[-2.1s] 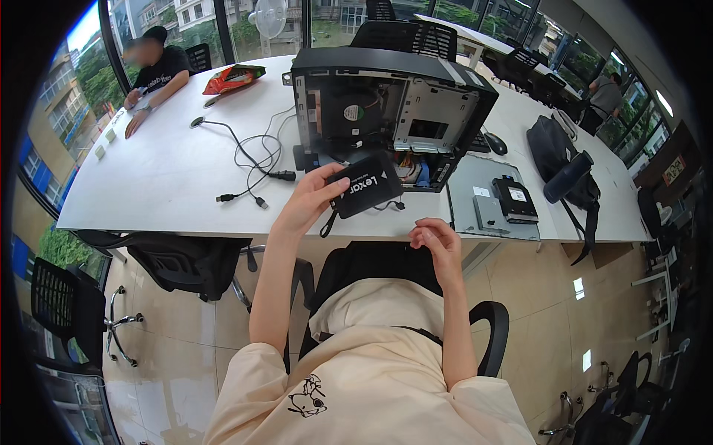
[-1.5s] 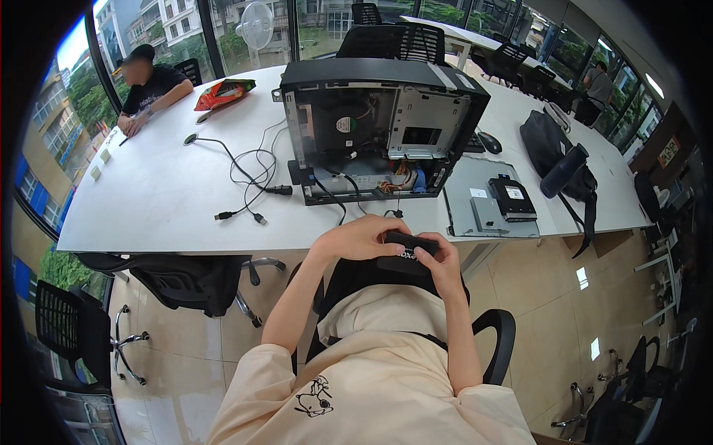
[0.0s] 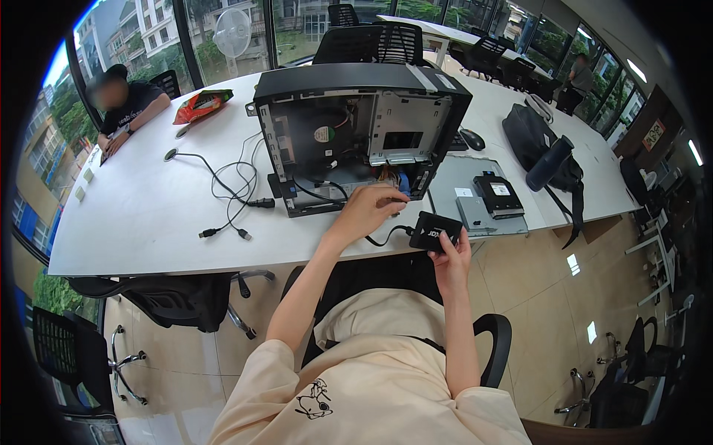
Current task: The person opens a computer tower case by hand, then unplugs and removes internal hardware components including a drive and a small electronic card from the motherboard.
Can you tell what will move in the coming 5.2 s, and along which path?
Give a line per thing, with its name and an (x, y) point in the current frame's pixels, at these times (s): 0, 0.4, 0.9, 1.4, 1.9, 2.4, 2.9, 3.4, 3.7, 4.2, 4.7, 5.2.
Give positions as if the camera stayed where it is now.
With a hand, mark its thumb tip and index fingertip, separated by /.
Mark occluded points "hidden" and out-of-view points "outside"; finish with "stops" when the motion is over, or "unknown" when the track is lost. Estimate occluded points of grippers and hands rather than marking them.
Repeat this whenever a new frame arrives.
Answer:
black Lexar SSD: (437, 233) (435, 205) (429, 197) (426, 199) (426, 200) (424, 201) (421, 203) (428, 204) (429, 201) (410, 201) (378, 176) (352, 178)
SATA power cable with colored wires: (396, 191) (394, 195) (400, 196) (393, 200) (393, 200) (391, 199) (388, 200) (388, 197) (388, 197) (380, 189) (364, 204) hidden
left hand: (402, 208)/(404, 201) (393, 201)/(394, 196) (399, 201)/(402, 188) (396, 207)/(394, 187) (395, 205)/(391, 187) (395, 207)/(390, 188) (391, 211)/(390, 193) (376, 207)/(374, 189) (374, 224)/(367, 202) (375, 210)/(373, 197) (353, 213)/(352, 200) (332, 203)/(330, 181)
right hand: (443, 233)/(448, 224) (443, 202)/(451, 191) (439, 193)/(439, 187) (437, 195)/(439, 188) (438, 195)/(438, 190) (437, 196)/(437, 191) (427, 199)/(428, 198) (439, 201)/(433, 205) (441, 201)/(436, 206) (396, 232)/(404, 205) (375, 200)/(378, 183) (364, 197)/(361, 184)

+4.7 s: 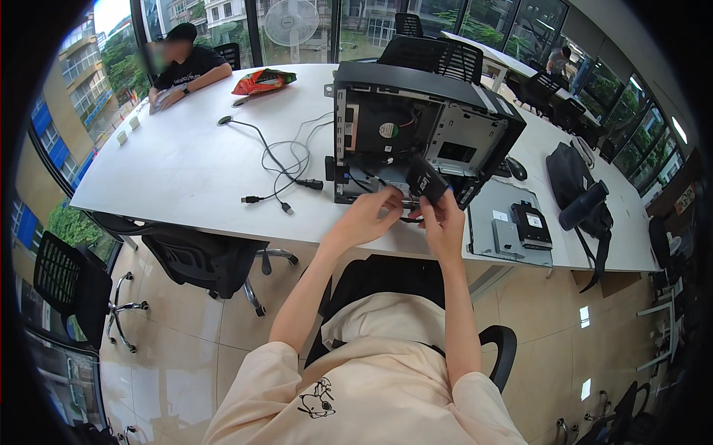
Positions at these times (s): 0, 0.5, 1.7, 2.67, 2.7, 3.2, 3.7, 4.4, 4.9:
black Lexar SSD: (427, 181) (402, 177) (380, 170) (369, 164) (368, 162) (367, 161) (371, 170) stops
SATA power cable with colored wires: (410, 204) hidden hidden hidden hidden hidden (420, 182) stops
thin power cable with small black plug: hidden hidden hidden hidden hidden hidden hidden (418, 217) (435, 219)
left hand: (397, 211)/(398, 199) (377, 198)/(379, 178) (382, 196)/(380, 174) (386, 207)/(350, 163) (386, 206)/(349, 162) (381, 208)/(354, 165) (374, 208)/(356, 169) (419, 236)/(415, 205) (436, 222)/(441, 228)
right hand: (420, 203)/(425, 188) (411, 198)/(410, 185) (403, 179)/(397, 163) (385, 181)/(380, 156) (385, 181)/(383, 157) (385, 183)/(381, 169) (399, 240)/(399, 213) (517, 234)/(546, 224) (537, 229)/(556, 226)

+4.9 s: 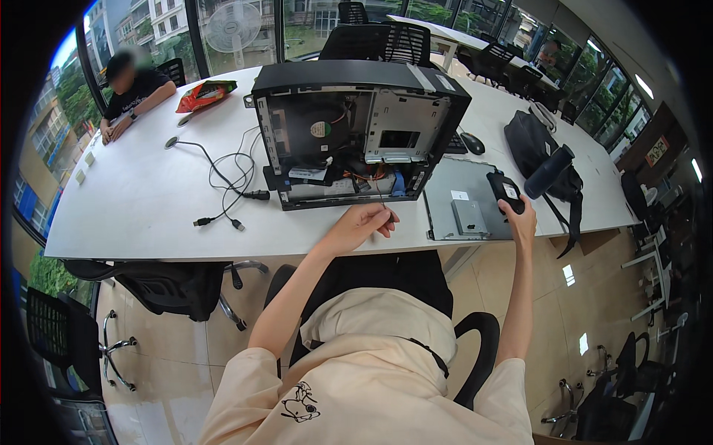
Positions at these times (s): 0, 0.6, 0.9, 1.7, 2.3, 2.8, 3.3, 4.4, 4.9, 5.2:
slim black and silver optical drive: (507, 192) (440, 225) (423, 230) (436, 225) (421, 280) (425, 271) (439, 234) (435, 245) (434, 247) (432, 231)
thin power cable with small black plug: (387, 211) (396, 212) (391, 213) (386, 219) (369, 216) (369, 216) (369, 216) (374, 209) (390, 216) (383, 218)
left hand: (388, 214)/(395, 219) (392, 212)/(403, 217) (388, 214)/(394, 215) (384, 213)/(391, 217) (401, 253)/(409, 242) (393, 254)/(405, 231) (407, 261)/(408, 248) (379, 211)/(377, 213) (386, 208)/(393, 209) (381, 212)/(382, 216)
right hand: (501, 202)/(520, 196) (480, 241)/(447, 216) (448, 242)/(437, 231) (428, 248)/(428, 236) (443, 256)/(442, 270) (430, 262)/(420, 235) (431, 267)/(445, 243) (455, 256)/(444, 240) (450, 256)/(448, 238) (451, 243)/(457, 224)

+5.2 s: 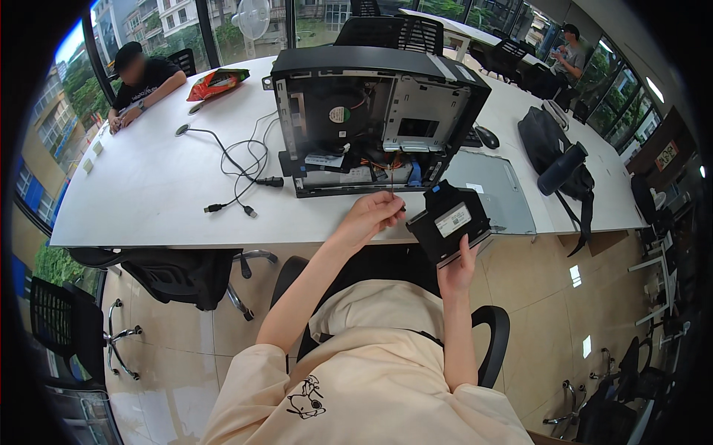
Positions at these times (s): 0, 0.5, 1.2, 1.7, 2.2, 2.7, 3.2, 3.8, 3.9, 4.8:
slim black and silver optical drive: (449, 222) (434, 221) (435, 225) (434, 227) (434, 227) (459, 225) (451, 221) (449, 223) (454, 220) (444, 192)
SATA power cable with colored wires: (379, 164) (379, 164) (379, 164) (379, 164) (379, 164) (388, 167) (393, 172) (387, 169) stops
thin power cable with small black plug: (401, 207) (396, 199) (396, 202) (397, 203) (398, 204) (424, 201) (424, 201) (424, 201) (424, 201) hidden
left hand: (398, 202)/(399, 206) (401, 198)/(393, 211) (402, 203)/(393, 213) (404, 205)/(396, 215) (405, 204)/(396, 214) (387, 177)/(389, 186) (388, 179)/(399, 183) (375, 164)/(385, 173) (377, 166)/(384, 173) (380, 171)/(380, 178)
right hand: (466, 236)/(473, 217) (450, 233)/(467, 215) (451, 237)/(467, 222) (452, 239)/(467, 224) (451, 241)/(467, 228) (473, 240)/(476, 229) (469, 232)/(464, 220) (465, 235)/(464, 223) (469, 232)/(473, 218) (473, 194)/(461, 183)

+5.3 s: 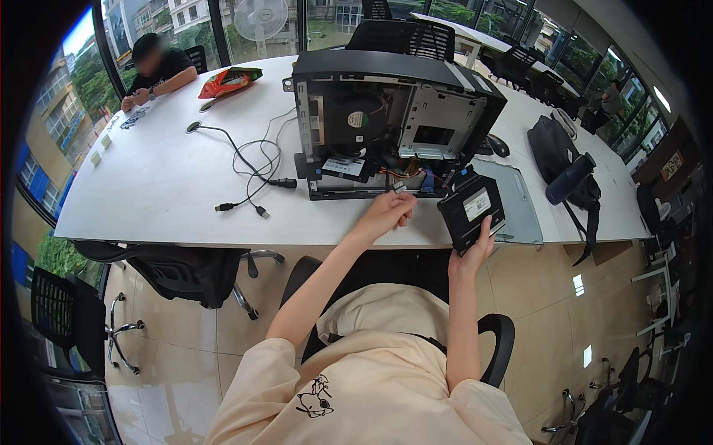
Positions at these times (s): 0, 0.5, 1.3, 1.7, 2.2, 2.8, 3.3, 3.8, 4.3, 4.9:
black SATA data cable: (392, 187) (389, 189) (347, 156) (338, 156) (340, 157) (339, 155) (342, 162) (344, 171) (381, 164) hidden
left hand: (410, 195)/(410, 203) (396, 201)/(379, 211) (352, 159)/(354, 161) (344, 158)/(346, 166) (355, 209)/(337, 174) (353, 196)/(335, 163) (360, 188)/(343, 167) (355, 181)/(345, 177) (409, 215)/(410, 184) (421, 206)/(412, 167)

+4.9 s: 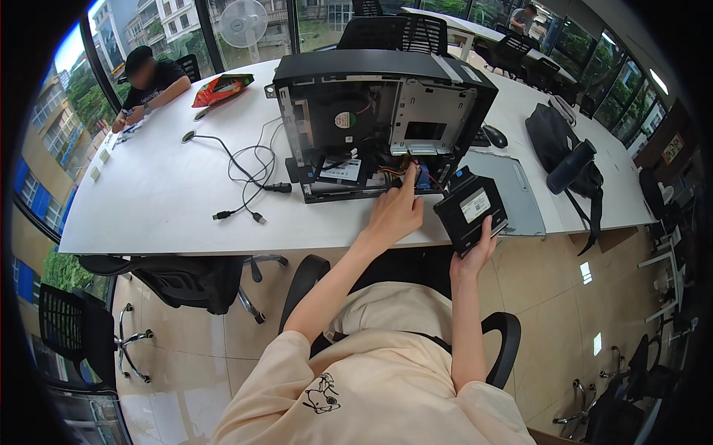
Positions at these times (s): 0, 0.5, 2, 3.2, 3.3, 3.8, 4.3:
black SATA data cable: hidden hidden (416, 194) (417, 199) (416, 200) (424, 205) (425, 208)
left hand: (418, 203)/(407, 164) (417, 208)/(410, 175) (426, 210)/(420, 220) stops

